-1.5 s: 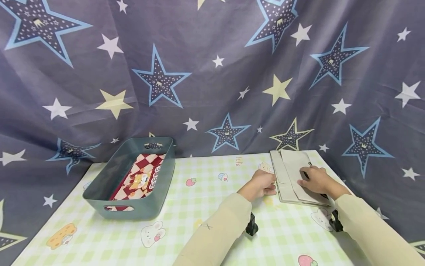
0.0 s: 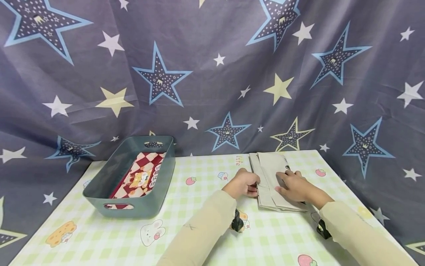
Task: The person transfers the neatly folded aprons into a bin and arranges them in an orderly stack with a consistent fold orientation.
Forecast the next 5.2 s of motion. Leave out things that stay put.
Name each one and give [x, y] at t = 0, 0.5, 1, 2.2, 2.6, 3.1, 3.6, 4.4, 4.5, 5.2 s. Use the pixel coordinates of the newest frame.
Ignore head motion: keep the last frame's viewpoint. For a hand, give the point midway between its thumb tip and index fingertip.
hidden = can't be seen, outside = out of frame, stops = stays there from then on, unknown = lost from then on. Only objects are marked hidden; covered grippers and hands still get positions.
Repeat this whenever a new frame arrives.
cream folded apron with utensil print: [274, 180] [258, 181] [253, 182] [252, 180] [250, 178] [242, 174] [233, 170] [210, 159] [206, 158] [178, 150]
left hand: [250, 178] [234, 181] [229, 183] [229, 179] [227, 178] [218, 175] [208, 169] [185, 157] [182, 155] [154, 148]
right hand: [270, 180] [254, 181] [255, 176] [261, 175] [259, 171] [252, 166] [244, 161] [224, 150] [221, 149] [194, 138]

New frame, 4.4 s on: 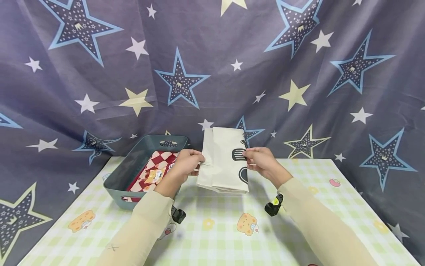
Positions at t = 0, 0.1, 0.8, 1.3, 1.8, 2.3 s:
cream folded apron with utensil print: [224, 160] [220, 158] [194, 149] [173, 146] [158, 148] [153, 154]
left hand: [199, 157] [196, 155] [171, 146] [151, 142] [135, 144] [133, 150]
right hand: [237, 152] [234, 151] [209, 139] [194, 137] [181, 139] [176, 145]

